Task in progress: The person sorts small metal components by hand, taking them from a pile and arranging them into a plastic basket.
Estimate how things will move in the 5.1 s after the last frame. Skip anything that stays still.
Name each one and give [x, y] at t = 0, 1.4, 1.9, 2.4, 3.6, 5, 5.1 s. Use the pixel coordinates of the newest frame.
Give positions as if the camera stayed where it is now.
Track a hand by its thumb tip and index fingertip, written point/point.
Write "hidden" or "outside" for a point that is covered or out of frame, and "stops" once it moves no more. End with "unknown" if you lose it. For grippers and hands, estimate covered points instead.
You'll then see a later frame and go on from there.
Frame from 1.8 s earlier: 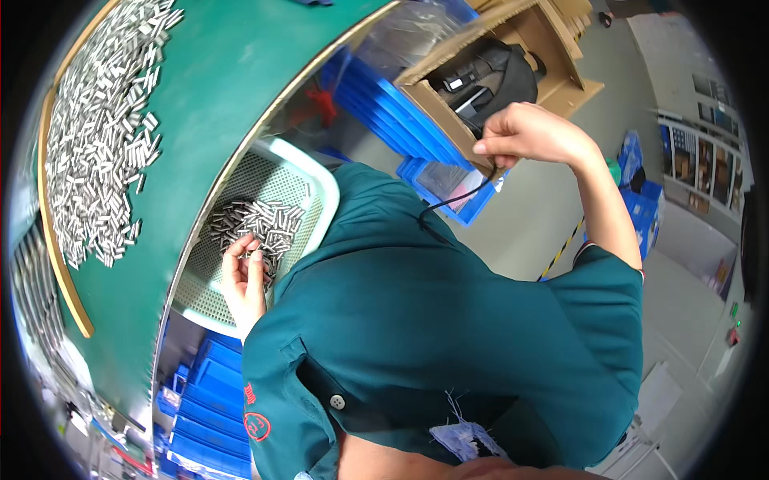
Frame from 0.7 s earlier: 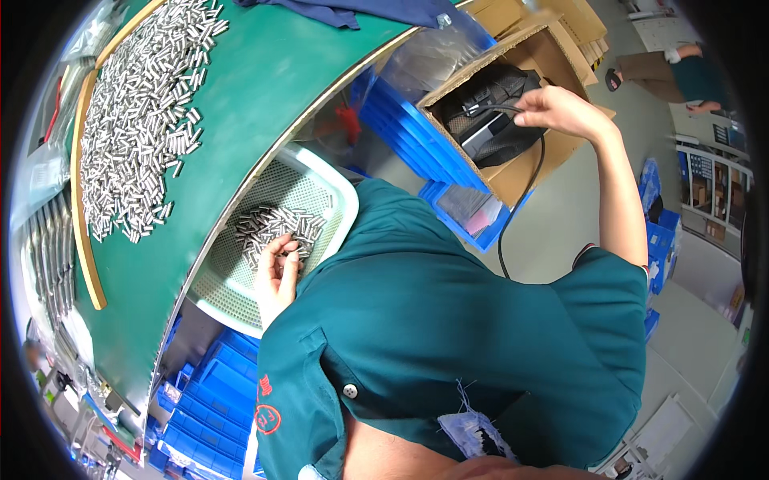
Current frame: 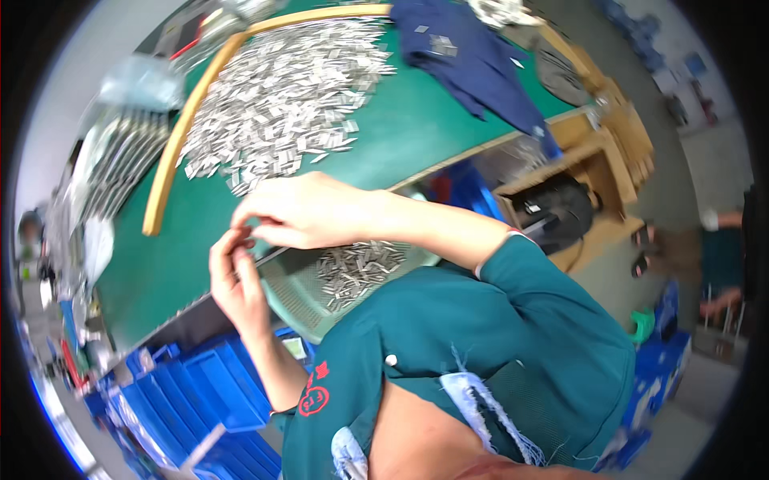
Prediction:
bunch of small metal pins: hidden [322, 195] [316, 194] [323, 199] [329, 205] [342, 239] [343, 240]
left hand: [241, 246]/[236, 223] [317, 208]/[309, 195] [314, 214]/[301, 200] [311, 213]/[298, 204] [327, 231]/[350, 231] [351, 237]/[363, 238] [351, 238]/[364, 238]
right hand: [259, 236]/[244, 225] [337, 188]/[342, 178] [328, 207]/[326, 185] [329, 212]/[319, 188] [334, 214]/[327, 197] [346, 225]/[322, 215] [345, 227]/[320, 216]

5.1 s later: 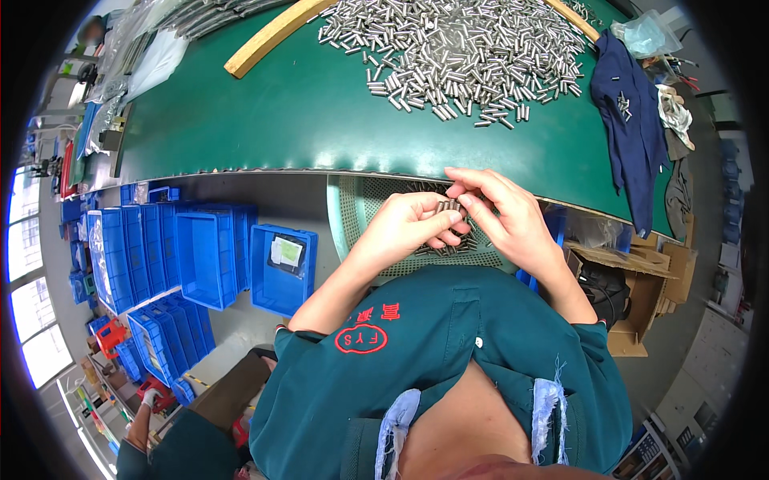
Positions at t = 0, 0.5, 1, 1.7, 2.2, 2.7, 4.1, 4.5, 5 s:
strip of clear tape: hidden hidden hidden hidden hidden [485, 201] [543, 260] [427, 226] [302, 195]
left hand: [457, 211]/[462, 216] [446, 218]/[445, 216] [435, 236]/[443, 230] [407, 184]/[414, 179] [415, 192]/[422, 188] [417, 197]/[425, 195] [548, 226]/[547, 236] [504, 248]/[514, 250] [278, 197]/[276, 190]
right hand: [464, 200]/[450, 174] [447, 216]/[445, 205] [452, 202]/[437, 212] [447, 209]/[436, 205] [469, 187]/[454, 195] [490, 208]/[493, 220] [544, 297]/[543, 300] [525, 298]/[522, 297] [492, 269]/[480, 267]

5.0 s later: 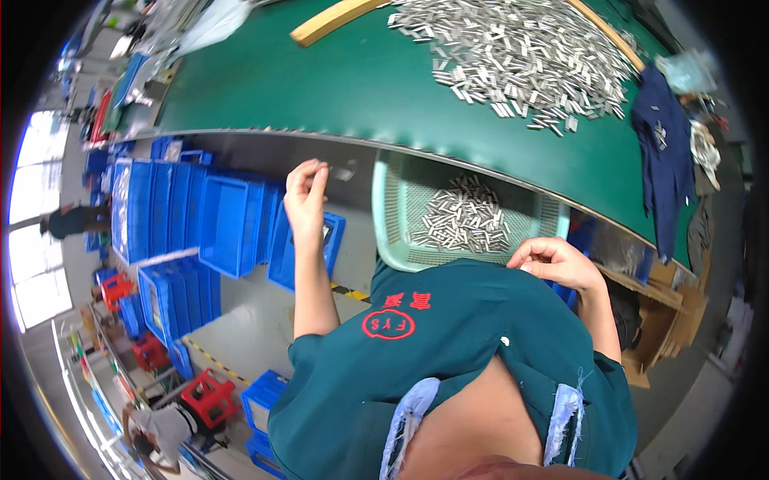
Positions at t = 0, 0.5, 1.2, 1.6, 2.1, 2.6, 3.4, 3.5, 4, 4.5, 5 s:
bunch of small metal pins: hidden hidden hidden hidden hidden hidden hidden hidden [520, 148] [511, 152] [526, 165]
left hand: [321, 170]/[320, 163] [286, 159]/[281, 164] [471, 175]/[473, 158] [472, 176]/[480, 160] [464, 145]/[470, 131] [515, 142]/[512, 131] [555, 147]/[547, 142] [552, 147]/[542, 141] [504, 153]/[504, 141] [486, 159]/[491, 147] [512, 167]/[513, 152]
right hand: [520, 269]/[510, 266] [517, 259]/[507, 259] [524, 197]/[543, 177] [533, 198]/[546, 173] [566, 201]/[574, 176] [541, 143]/[542, 138] [578, 156]/[577, 144] [572, 155]/[573, 142] [520, 157]/[522, 134] [516, 166]/[520, 142] [531, 175]/[538, 160]

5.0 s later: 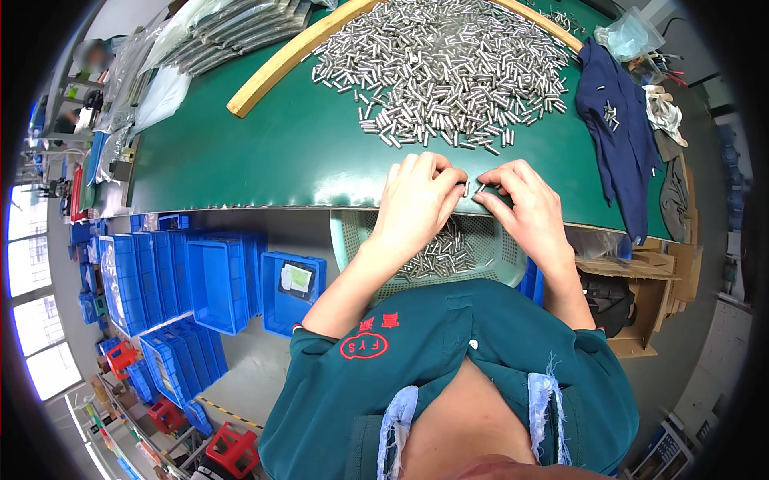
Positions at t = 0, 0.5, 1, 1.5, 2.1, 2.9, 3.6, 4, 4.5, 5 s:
bunch of small metal pins: [473, 188] [483, 186] [447, 191] [444, 187] [452, 181] [478, 189] [444, 208] [437, 222] [427, 239] [423, 250]
left hand: [460, 194]/[458, 179] [464, 194]/[467, 182] [433, 203]/[437, 183] [431, 198]/[426, 184] [435, 195]/[432, 185] [460, 197]/[482, 207] [450, 202]/[465, 207] [441, 207]/[459, 212] [431, 242]/[443, 236] [431, 255]/[442, 256]
right hand: [480, 197]/[485, 181] [494, 187]/[490, 171] [460, 207]/[458, 184] [459, 203]/[461, 179] [466, 199]/[469, 173] [473, 192]/[467, 176] [443, 226]/[441, 204] [438, 229]/[438, 210] [449, 244]/[437, 227] [438, 245]/[426, 239]

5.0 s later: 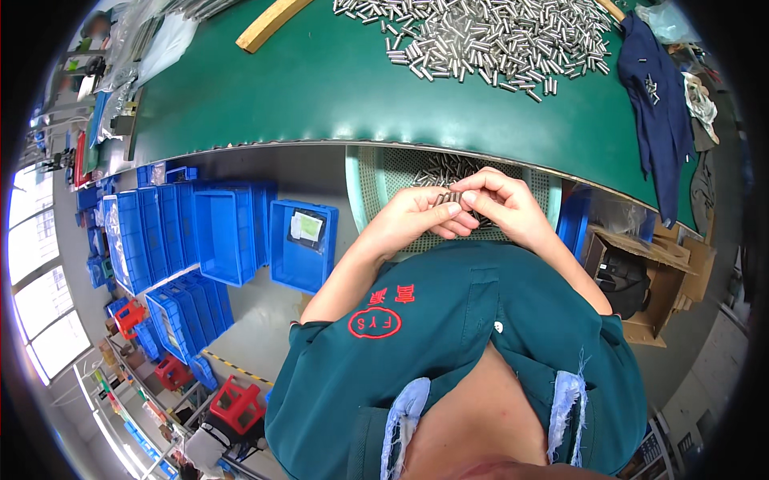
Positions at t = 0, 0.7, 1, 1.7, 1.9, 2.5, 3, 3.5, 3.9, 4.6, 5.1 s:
single small metal pin: hidden hidden hidden hidden hidden [449, 200] [465, 184] [558, 129] [645, 58] stops
left hand: [458, 203]/[468, 207] [462, 201]/[470, 205] [457, 196]/[468, 200] [458, 200]/[468, 207] [460, 203]/[467, 208] [452, 211]/[451, 207] [444, 199]/[445, 195] [457, 212]/[456, 193] [428, 168]/[437, 154] [480, 113]/[481, 89] [475, 119]/[472, 98]
right hand: [465, 194]/[452, 186] [470, 183]/[457, 181] [476, 174]/[464, 182] [463, 183]/[448, 182] [457, 198]/[449, 187] [459, 192]/[456, 195] [469, 183]/[463, 185] [565, 133]/[567, 128] [641, 81]/[637, 66] [501, 117]/[508, 106] [502, 132]/[508, 124]

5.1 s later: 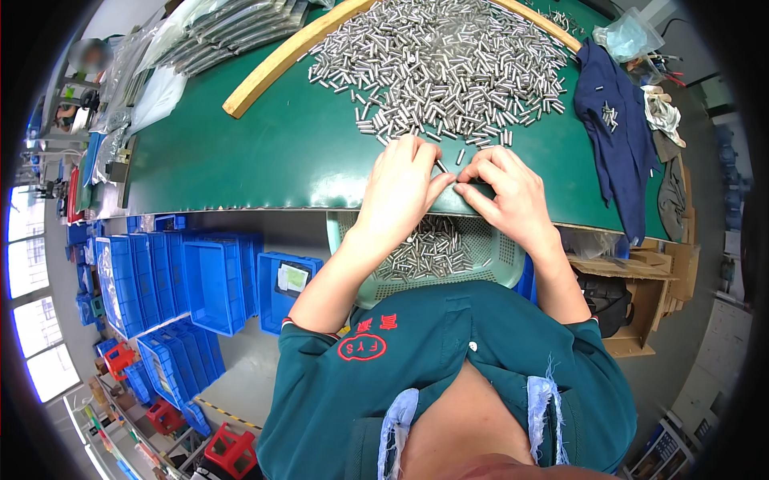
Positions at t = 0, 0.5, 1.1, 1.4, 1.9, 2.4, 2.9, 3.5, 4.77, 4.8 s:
bunch of small metal pins: [451, 167] [443, 181] [453, 179] [452, 179] [456, 183] [449, 181] [460, 179] [451, 186] [441, 222] [441, 221]
left hand: [441, 176]/[437, 156] [433, 186]/[431, 169] [438, 187]/[435, 171] [439, 171]/[438, 157] [426, 171]/[426, 155] [434, 196]/[437, 163] [429, 195]/[428, 187] [424, 217]/[433, 208] [447, 226]/[456, 232] [447, 226]/[456, 231]
right hand: [465, 186]/[471, 177] [454, 188]/[451, 167] [455, 187]/[462, 174] [451, 192]/[456, 170] [453, 189]/[457, 176] [450, 196]/[454, 171] [474, 202]/[484, 176] [447, 196]/[453, 177] [464, 229]/[447, 186] [465, 228]/[448, 186]

